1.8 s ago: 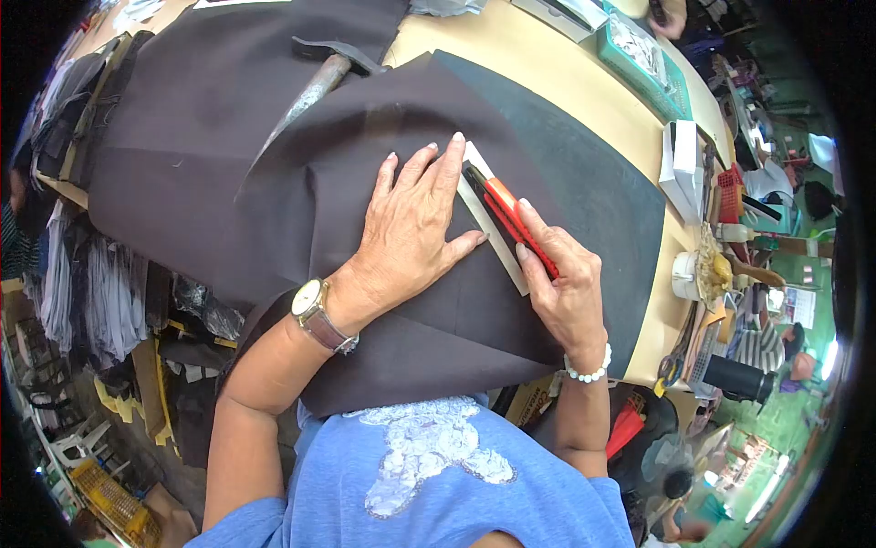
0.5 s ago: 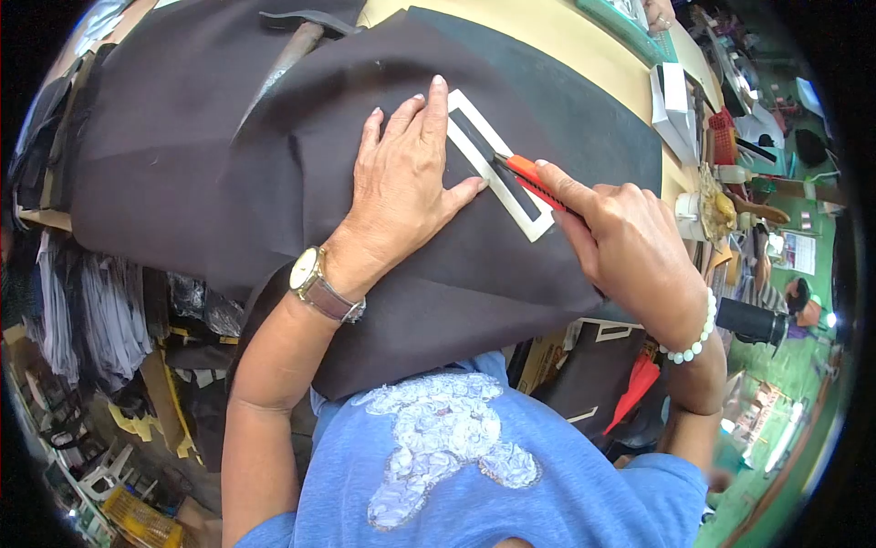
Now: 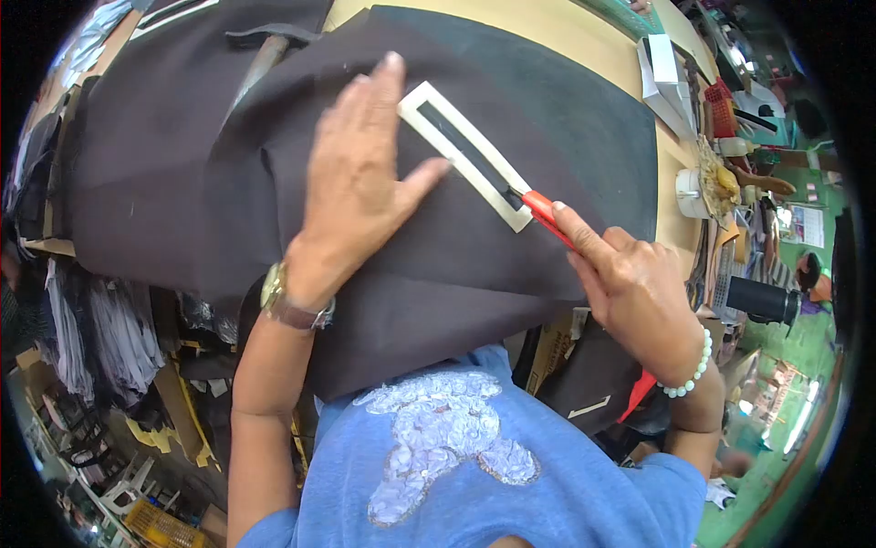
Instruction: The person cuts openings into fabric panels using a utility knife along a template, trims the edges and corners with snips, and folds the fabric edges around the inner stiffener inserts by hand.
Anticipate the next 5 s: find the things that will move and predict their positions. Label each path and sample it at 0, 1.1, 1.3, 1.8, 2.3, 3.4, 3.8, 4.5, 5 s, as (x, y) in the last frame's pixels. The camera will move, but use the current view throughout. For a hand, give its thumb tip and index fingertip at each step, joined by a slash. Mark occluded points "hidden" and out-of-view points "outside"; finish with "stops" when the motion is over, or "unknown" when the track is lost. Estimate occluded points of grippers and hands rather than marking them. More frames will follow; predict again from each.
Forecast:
red utility knife: (543, 212) (619, 158) (630, 159) (628, 168) stops
black thread snips: hidden (586, 249) (586, 249) (610, 223) (507, 162) (525, 171) (530, 199) (539, 218) (537, 195)
dark brown fabric panel with slot stiffeners: (431, 253) (436, 230) (435, 243) (445, 264) (461, 260) (450, 264) (463, 248) (482, 253) (497, 228)
left hand: (442, 161)/(391, 56) (314, 80)/(314, 101) (371, 129)/(346, 163) (426, 103)/(413, 107) (436, 124)/(439, 100) (472, 139)/(473, 128) (464, 134)/(472, 114) (482, 173)/(491, 159) (497, 171)/(499, 147)
right hand: (584, 260)/(562, 203) (637, 172)/(639, 170) (643, 186)/(662, 173) (621, 231)/(618, 220) (538, 164)/(517, 149) (533, 159)/(549, 147) (546, 186)/(557, 173) (555, 200)/(566, 189) (545, 189)/(564, 181)

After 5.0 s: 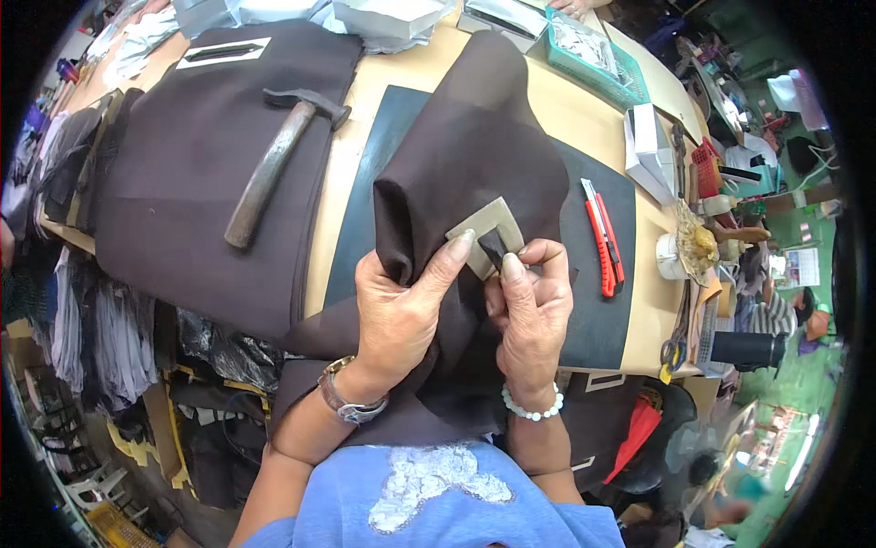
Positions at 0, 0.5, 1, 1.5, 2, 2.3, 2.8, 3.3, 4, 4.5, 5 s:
black thread snips: (504, 263) (505, 317) (513, 226) (526, 305) (561, 293) (540, 301) (508, 313) (520, 307) (517, 301) (512, 326) (518, 318)
dark brown fabric panel with slot stiffeners: (463, 288) (476, 293) (465, 323) (380, 283) (151, 250) (125, 291) (360, 245) (356, 246) (346, 243) (362, 250) (370, 244)
left hand: (464, 244)/(468, 225) (483, 255)/(490, 238) (474, 266)/(482, 245) (297, 212)/(205, 102) unknown
right hand: (507, 258)/(525, 252) (526, 299)/(507, 262) (488, 236)/(500, 224) (527, 306)/(527, 294) (542, 280)/(551, 260) (554, 274)/(546, 258) (524, 296)/(512, 276) (533, 294)/(533, 285) (525, 302)/(538, 287) (533, 309)/(535, 300) (530, 307)/(540, 299)

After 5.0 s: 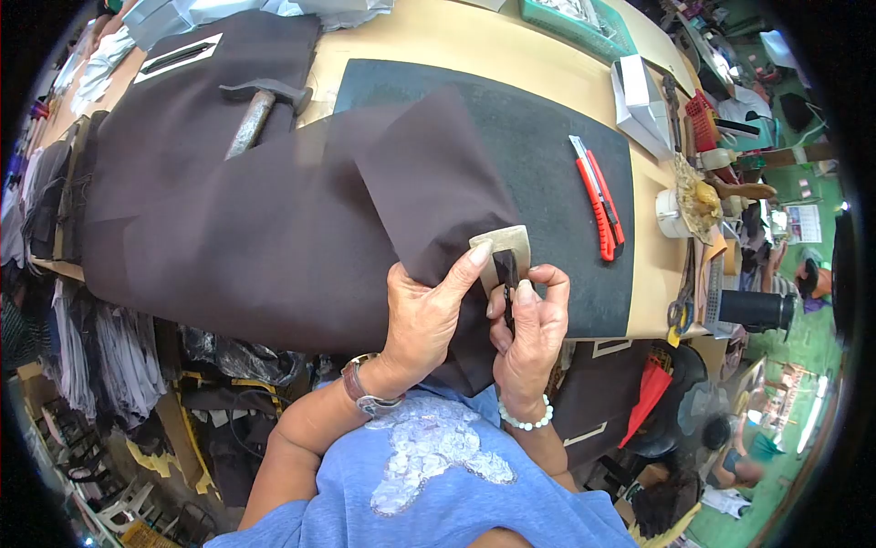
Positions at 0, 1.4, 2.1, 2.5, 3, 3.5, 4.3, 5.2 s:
black thread snips: (509, 295) (518, 206) (532, 194) stops
dark brown fabric panel with slot stiffeners: (335, 233) (319, 258) (305, 245) (296, 248) (322, 284) (320, 286) (315, 280) (283, 267)
left hand: (477, 247)/(485, 237) (479, 268)/(487, 245) (418, 209)/(428, 196) (427, 271)/(471, 236) (422, 269)/(430, 258) (421, 266)/(427, 257) (395, 239)/(399, 187) (493, 374)/(490, 328)
right hand: (521, 282)/(532, 272) (485, 220)/(498, 218) (479, 308)/(497, 254) (472, 310)/(494, 277) (472, 329)/(466, 304) (472, 301)/(494, 258) (420, 216)/(450, 156) (346, 190)/(359, 174)

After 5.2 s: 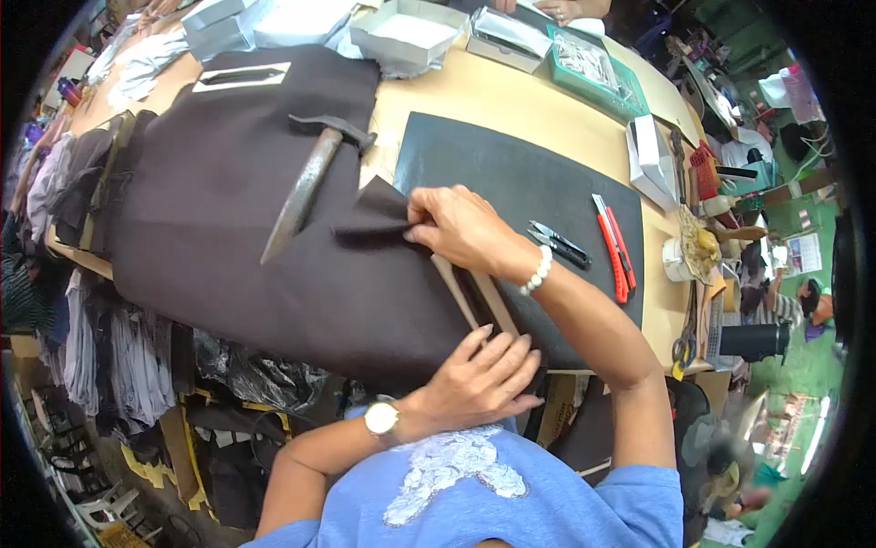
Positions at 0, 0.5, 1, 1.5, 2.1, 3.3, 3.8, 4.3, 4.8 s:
dark brown fabric panel with slot stiffeners: (349, 295) (396, 192) (466, 230) (465, 228) (476, 226) (442, 228) (425, 231) (409, 231) (231, 317)
left hand: (530, 396)/(532, 356) (429, 339)/(442, 302) (287, 267)/(315, 238) (528, 314)/(523, 308) (503, 320)/(510, 307) (444, 312)/(437, 278) (433, 314)/(427, 267) (381, 280)/(379, 261) (112, 507)/(102, 496)
right hand: (413, 232)/(423, 219) (625, 114)/(637, 109) (612, 319)/(660, 313) (547, 328)/(556, 305) (545, 333)/(551, 312) (490, 306)/(517, 248) (457, 302)/(478, 246) (491, 271)/(513, 240) (299, 489)/(285, 474)

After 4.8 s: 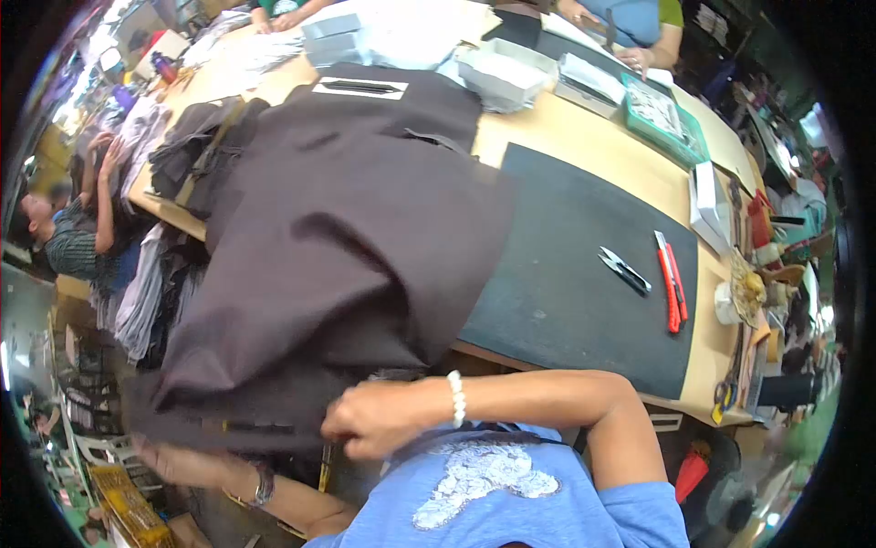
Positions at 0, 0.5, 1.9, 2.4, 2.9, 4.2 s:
dark brown fabric panel with slot stiffeners: (335, 281) (142, 300) (356, 171) (357, 191) (375, 203) (369, 172)
left hand: (142, 423)/(134, 411) (47, 254)/(38, 257) (285, 61)/(284, 57) (383, 73)/(360, 48) (407, 96)/(381, 85) (290, 205)/(281, 182)
right hand: (355, 449)/(343, 436) (141, 375)/(163, 339) (454, 90)/(474, 70) (456, 103)/(479, 88) (477, 155)/(470, 107) (711, 402)/(725, 406)

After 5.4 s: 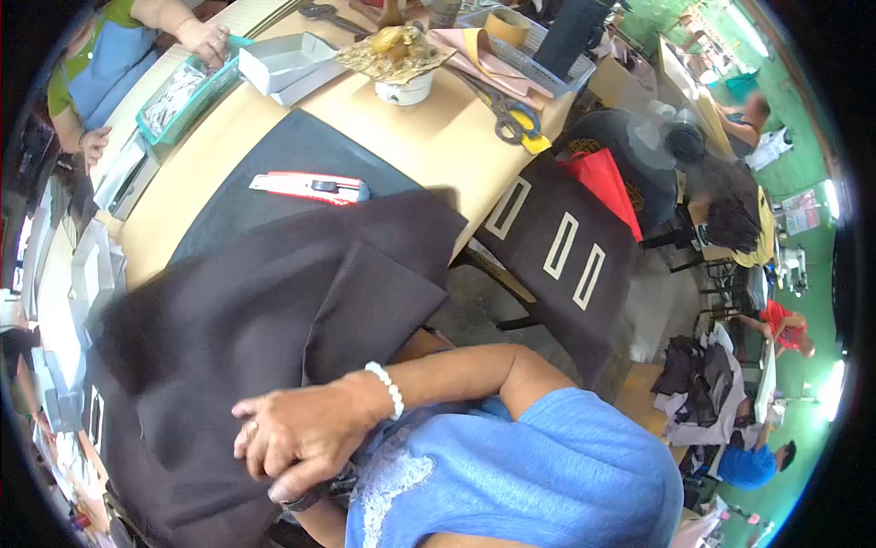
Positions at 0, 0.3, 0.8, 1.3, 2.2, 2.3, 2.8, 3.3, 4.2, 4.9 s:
red utility knife: (311, 188) (311, 188) (311, 188) (311, 188) (311, 188) (311, 188) (311, 188) (311, 188) (311, 188) (253, 221)
black thread snips: (268, 260) (268, 260) (268, 260) (268, 260) (268, 260) (268, 260) (264, 269) (257, 249) (308, 312) (313, 315)
dark brown fabric panel with slot stiffeners: (274, 342) (186, 419) (265, 328) (263, 333) outside outside (197, 433) (262, 384) (280, 368) (293, 382)
left hand: (232, 432)/(205, 402) (244, 450)/(218, 405) (195, 403)/(210, 354) (231, 395)/(217, 384) outside unknown
right hand: (295, 502)/(301, 465) (232, 374)/(204, 354) (282, 362)/(250, 339) (258, 404)/(237, 353) (239, 489)/(208, 462) (227, 409)/(196, 383) (284, 267)/(261, 244) (274, 246)/(260, 214) (329, 303)/(313, 290) (261, 247)/(252, 218)

